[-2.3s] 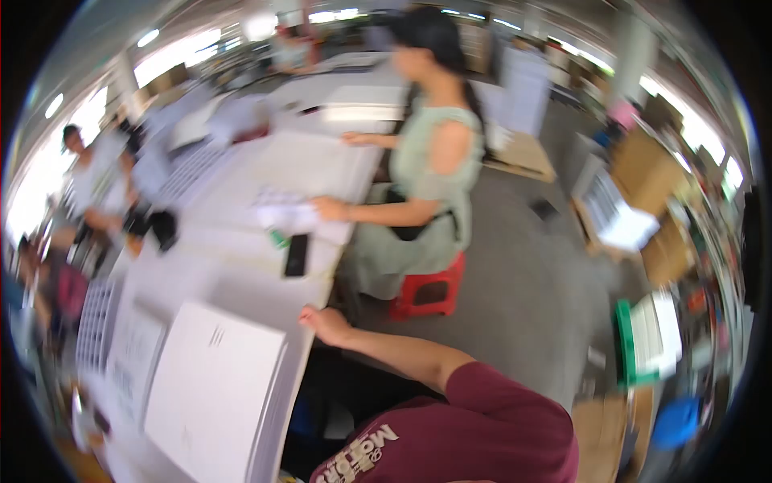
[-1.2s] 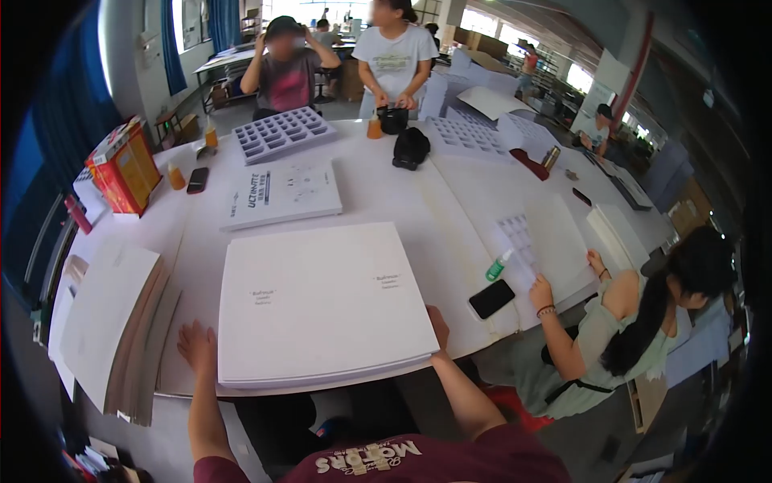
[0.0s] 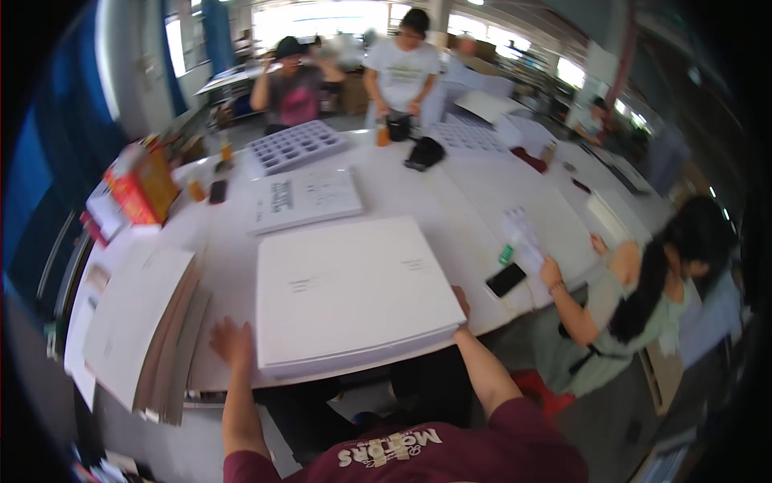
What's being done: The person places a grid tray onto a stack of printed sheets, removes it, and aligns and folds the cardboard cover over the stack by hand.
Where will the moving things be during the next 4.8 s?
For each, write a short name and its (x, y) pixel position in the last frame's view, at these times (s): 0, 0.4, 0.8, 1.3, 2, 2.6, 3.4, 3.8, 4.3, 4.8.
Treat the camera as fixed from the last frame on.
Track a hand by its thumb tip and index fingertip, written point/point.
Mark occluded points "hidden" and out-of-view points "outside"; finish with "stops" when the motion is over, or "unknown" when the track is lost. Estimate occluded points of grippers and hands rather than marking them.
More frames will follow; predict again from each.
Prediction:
left hand: (245, 326)/(225, 321) (244, 327)/(226, 321) (242, 328)/(224, 319) (235, 326)/(225, 311) (188, 312)/(192, 307) (297, 359)/(410, 437) (216, 454)/outside (287, 266)/(379, 319) outside (373, 435)/(403, 428)
right hand: (440, 298)/(444, 292) (443, 299)/(447, 293) (445, 301)/(448, 295) (451, 311)/(453, 301) (445, 299)/(450, 299) (448, 299)/(453, 298) (450, 301)/(450, 300) (445, 303)/(452, 297) (448, 302)/(450, 299) (451, 300)/(450, 300)

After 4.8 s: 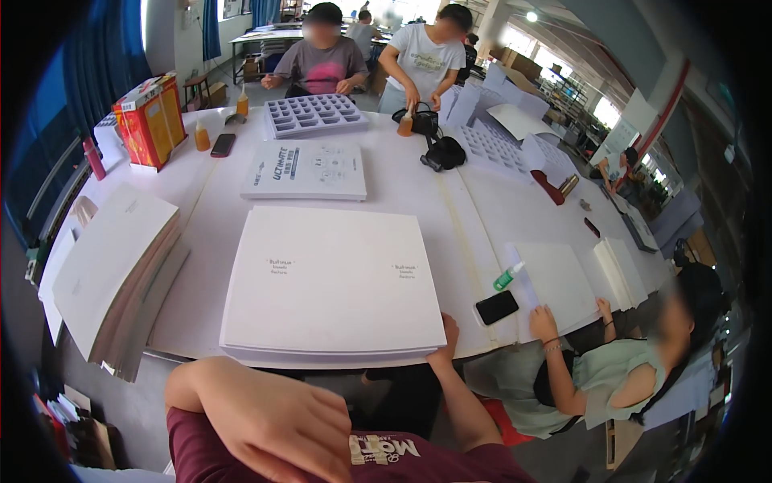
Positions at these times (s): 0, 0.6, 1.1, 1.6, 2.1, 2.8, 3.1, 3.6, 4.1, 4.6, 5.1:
left hand: outside (259, 313)/(275, 314) (206, 291)/(201, 283) (211, 296)/(200, 286) stops

